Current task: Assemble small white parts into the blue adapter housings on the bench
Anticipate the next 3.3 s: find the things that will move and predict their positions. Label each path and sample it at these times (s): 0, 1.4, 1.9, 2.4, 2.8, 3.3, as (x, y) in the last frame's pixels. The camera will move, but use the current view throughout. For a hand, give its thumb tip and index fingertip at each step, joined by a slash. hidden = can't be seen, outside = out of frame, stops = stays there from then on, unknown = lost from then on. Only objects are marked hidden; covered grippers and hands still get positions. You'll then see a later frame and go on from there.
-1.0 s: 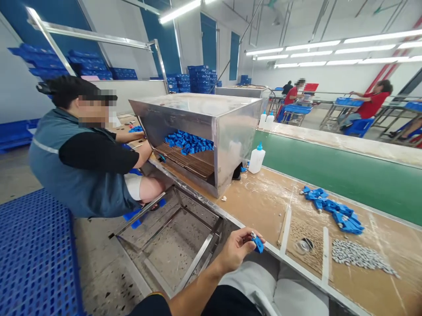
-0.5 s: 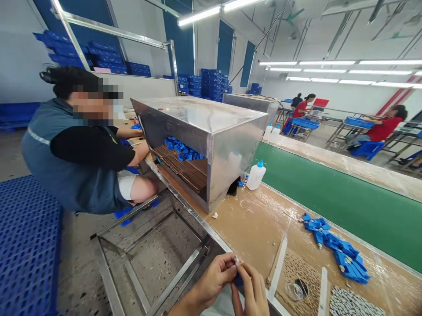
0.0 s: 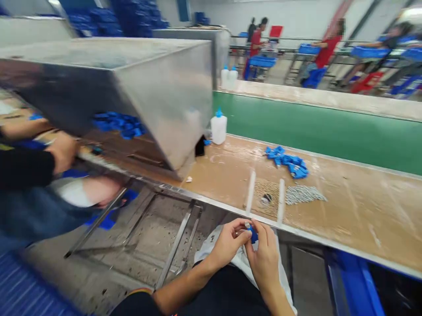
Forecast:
blue adapter housing with white tip: (253, 233) hidden hidden (232, 202) stops
left hand: (258, 234)/(257, 225) (223, 200)/(226, 204) unknown

